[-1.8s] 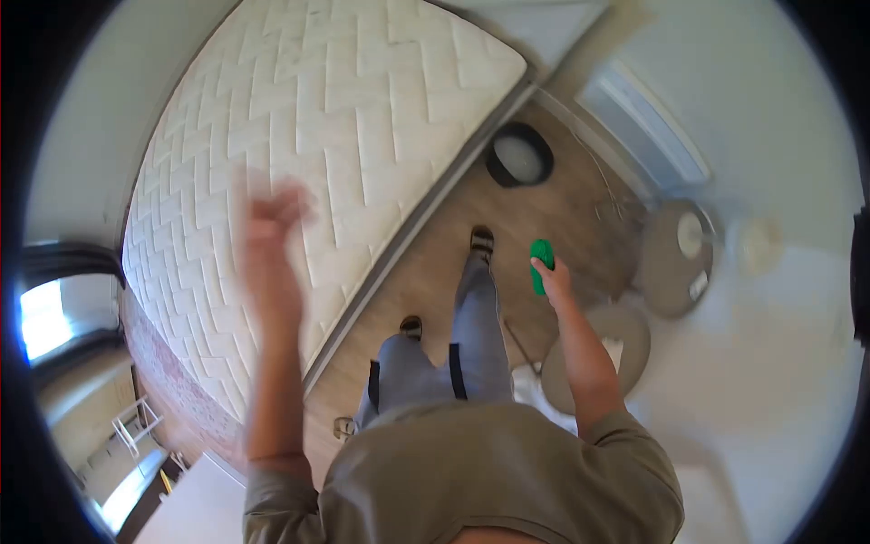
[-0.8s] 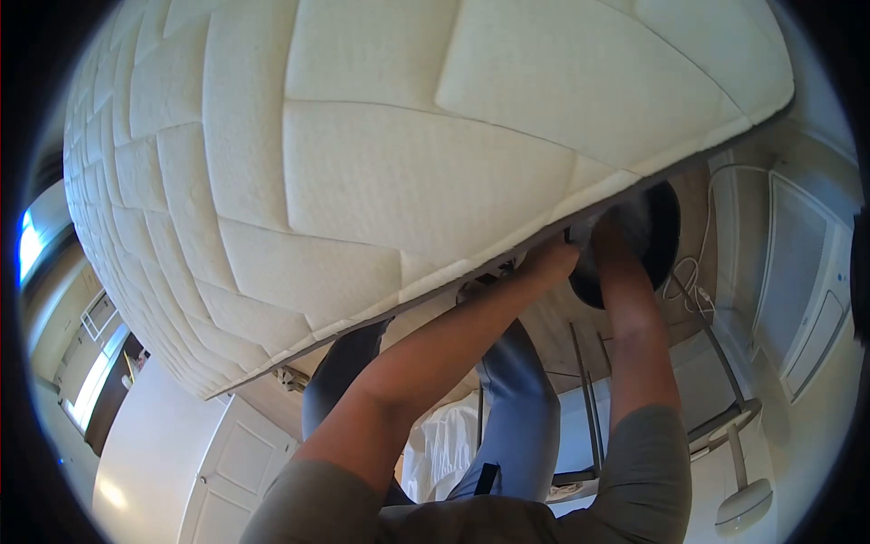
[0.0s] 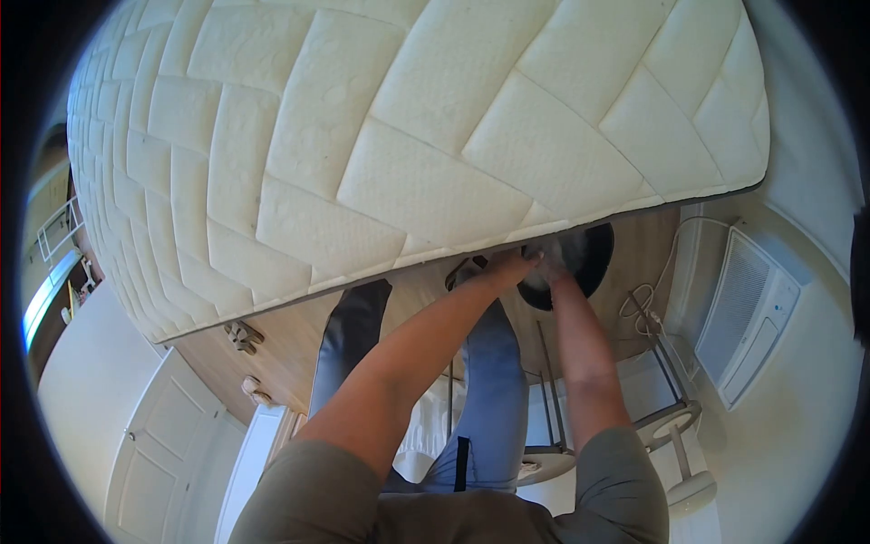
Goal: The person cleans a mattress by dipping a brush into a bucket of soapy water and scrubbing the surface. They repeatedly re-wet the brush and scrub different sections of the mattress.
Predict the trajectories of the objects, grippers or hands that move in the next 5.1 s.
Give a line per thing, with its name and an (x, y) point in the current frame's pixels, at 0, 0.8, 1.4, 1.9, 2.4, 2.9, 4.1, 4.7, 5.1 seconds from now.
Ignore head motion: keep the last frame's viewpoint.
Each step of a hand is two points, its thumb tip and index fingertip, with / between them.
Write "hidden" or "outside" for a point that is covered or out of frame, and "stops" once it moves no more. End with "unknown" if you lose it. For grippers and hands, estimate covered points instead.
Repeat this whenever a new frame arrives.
green scrub brush: hidden (422, 105) (478, 4) outside outside outside (193, 262) (193, 138) (206, 289)
left hand: (543, 256)/(523, 249) (184, 174)/(148, 157) unknown
right hand: (531, 245)/(537, 233) (405, 155)/(427, 109) (472, 14)/(494, 26) outside outside (326, 10)/(331, 27) (186, 216)/(198, 208) (186, 140)/(201, 145) (211, 278)/(215, 272)

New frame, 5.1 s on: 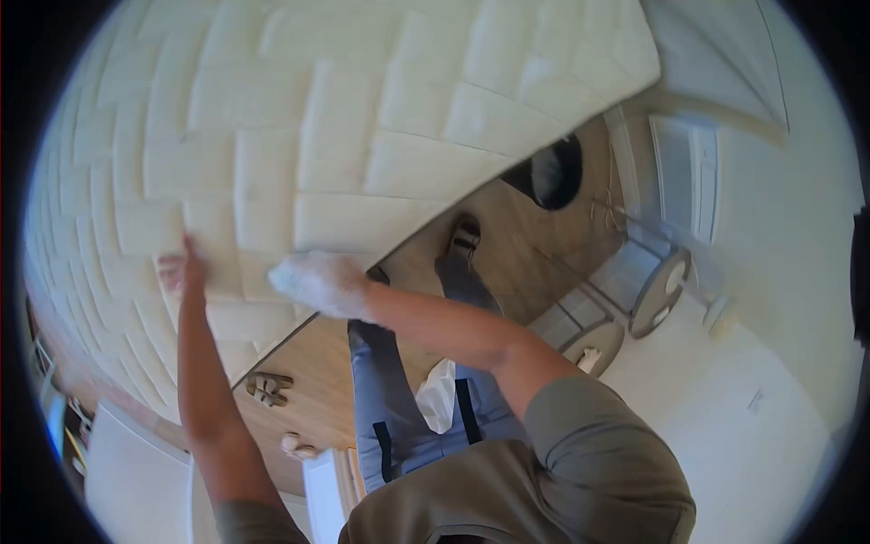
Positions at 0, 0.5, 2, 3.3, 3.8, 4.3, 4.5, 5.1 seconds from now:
green scrub brush: (294, 277) (523, 170) (303, 197) (278, 243) (282, 239) (253, 203) (233, 164) (284, 251)
left hand: (186, 236)/(157, 263) (297, 223)/(256, 228) (191, 271)/(160, 284) (171, 274)/(145, 290) (240, 268)/(173, 271) unknown
right hand: (302, 258)/(297, 258) (516, 163)/(515, 158) (320, 195)/(318, 173) (284, 216)/(280, 187) (264, 192)/(268, 165) (251, 193)/(255, 178) (243, 182)/(247, 164) (281, 233)/(269, 207)

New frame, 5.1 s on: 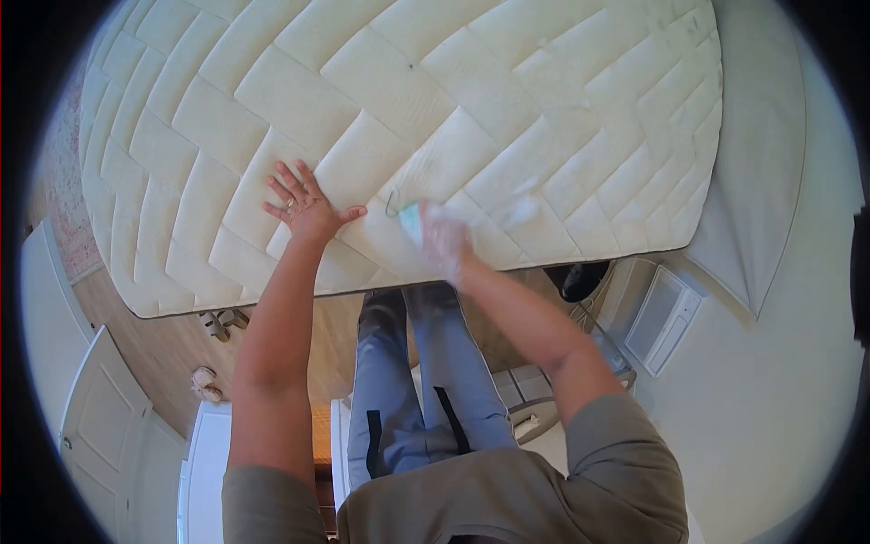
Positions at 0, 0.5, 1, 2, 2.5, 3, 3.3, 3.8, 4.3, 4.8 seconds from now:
green scrub brush: (415, 223) (416, 198) (435, 151) (603, 136) (565, 182) (523, 231) (497, 261) (501, 256) (641, 258) (552, 259)
left hand: (364, 213)/(294, 162) (364, 213)/(294, 163) (362, 213)/(294, 163) (348, 209)/(291, 160) (448, 248)/(376, 251) (452, 240)/(378, 251) (453, 240)/(380, 248) (454, 237)/(380, 249) (499, 254)/(469, 233) (570, 254)/(588, 236)
right hand: (424, 209)/(426, 180) (437, 181)/(438, 169) (442, 150)/(444, 144) (600, 141)/(586, 146) (606, 145)/(607, 141) (587, 147)/(590, 148) (506, 246)/(504, 238) (511, 257)/(507, 249) (647, 254)/(649, 250) (535, 243)/(536, 238)

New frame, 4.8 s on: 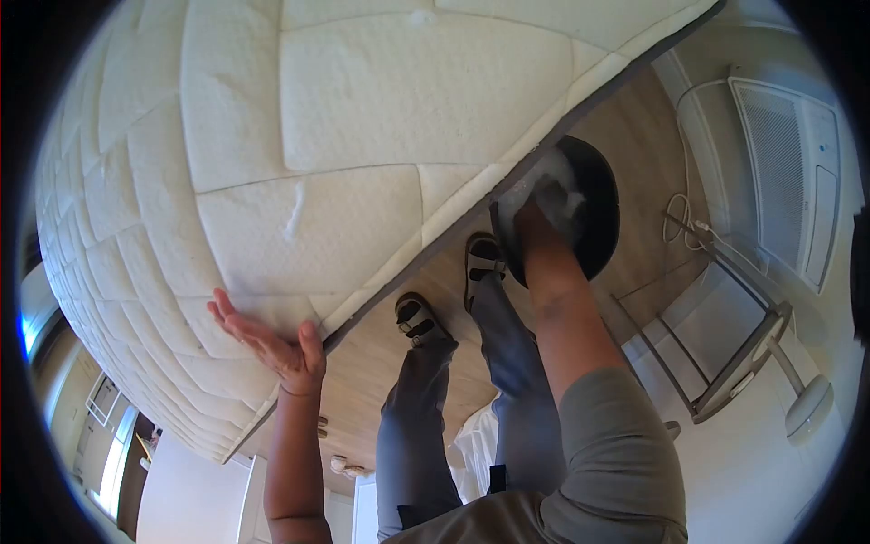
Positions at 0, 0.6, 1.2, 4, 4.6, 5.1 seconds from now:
green scrub brush: (551, 193) (533, 197) (370, 239) outside hidden hidden
left hand: (306, 322)/(223, 314) (300, 325)/(216, 312) (198, 387)/(136, 379) (242, 10)/outside (245, 13)/outside unknown
right hand: (502, 193)/(503, 183) (518, 212)/(514, 192) (365, 275)/(391, 222) outside unknown

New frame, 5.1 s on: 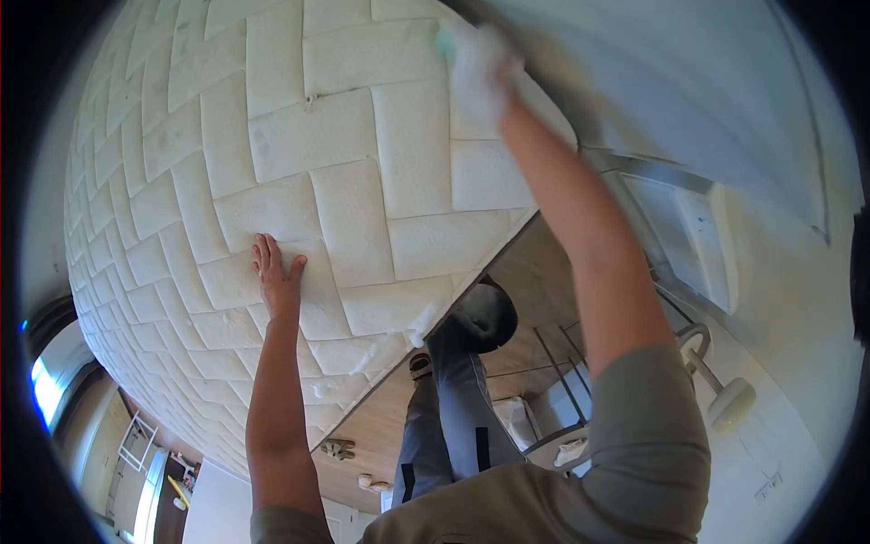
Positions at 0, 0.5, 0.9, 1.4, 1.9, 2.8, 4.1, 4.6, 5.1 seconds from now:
green scrub brush: (453, 48) (462, 29) (490, 330) (475, 327) (462, 324) (198, 256) (213, 207) (217, 194) (187, 147)
right hand: (452, 71)/(450, 69) (464, 67)/(462, 68) (491, 336)/(495, 319) (457, 280)/(458, 273) (460, 325)/(456, 321) (210, 259)/(210, 241) (216, 211)/(208, 196) (218, 200)/(217, 185) (195, 170)/(197, 162)

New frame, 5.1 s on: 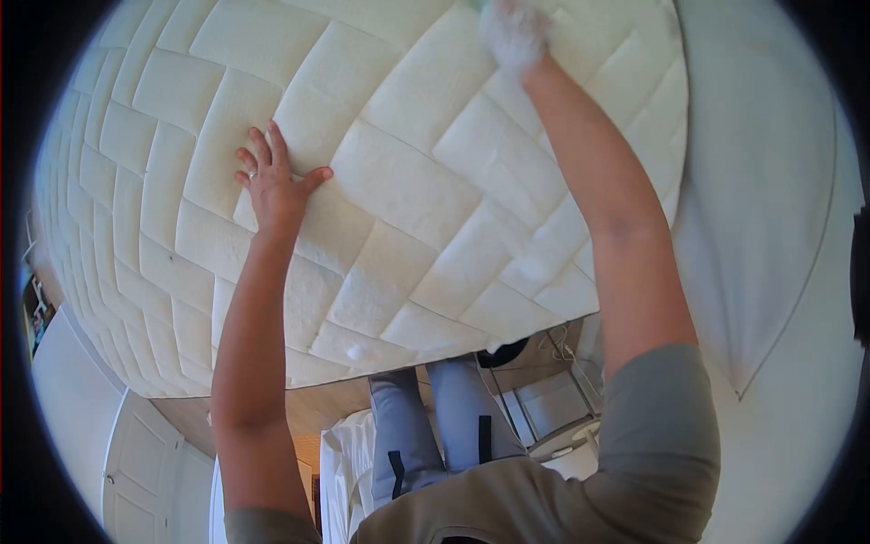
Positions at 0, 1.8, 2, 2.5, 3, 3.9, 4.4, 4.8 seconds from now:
green scrub brush: (487, 8) (538, 27) (497, 70) (479, 104) (447, 166) (502, 354) hidden hidden
right hand: (466, 33)/(463, 26) (543, 44)/(546, 25) (505, 85)/(516, 56) (495, 127)/(494, 97) (471, 136)/(471, 114) (501, 354)/(501, 348) (467, 299)/(470, 294) (456, 321)/(457, 312)

